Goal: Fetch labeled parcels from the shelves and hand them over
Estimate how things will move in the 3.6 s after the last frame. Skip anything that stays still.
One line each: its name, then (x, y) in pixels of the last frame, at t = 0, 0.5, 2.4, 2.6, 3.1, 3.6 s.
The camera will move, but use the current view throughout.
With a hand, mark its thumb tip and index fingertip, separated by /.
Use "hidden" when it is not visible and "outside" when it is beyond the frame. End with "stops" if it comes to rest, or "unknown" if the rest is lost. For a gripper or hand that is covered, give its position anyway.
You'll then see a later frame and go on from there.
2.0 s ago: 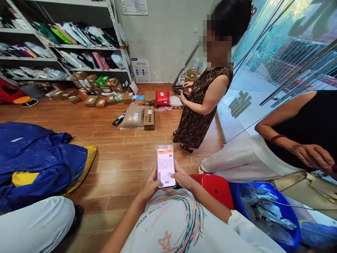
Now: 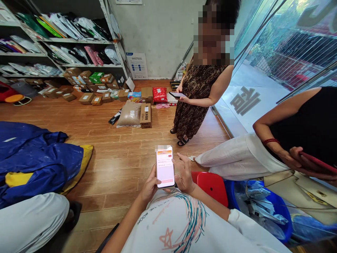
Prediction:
smartphone with a lit pink and white screen: (165, 167) (164, 166) (194, 157) (191, 151) (185, 142) (186, 121)
left hand: (161, 182)/(161, 161) (160, 182)/(158, 160) (171, 140)/(168, 141) (171, 126)/(168, 126) (164, 90)/(161, 89) (169, 83)/(166, 83)
right hand: (176, 177)/(173, 161) (175, 183)/(168, 171) (200, 150)/(197, 153) (195, 144)/(193, 147) (188, 136)/(186, 137) (187, 115)/(186, 119)

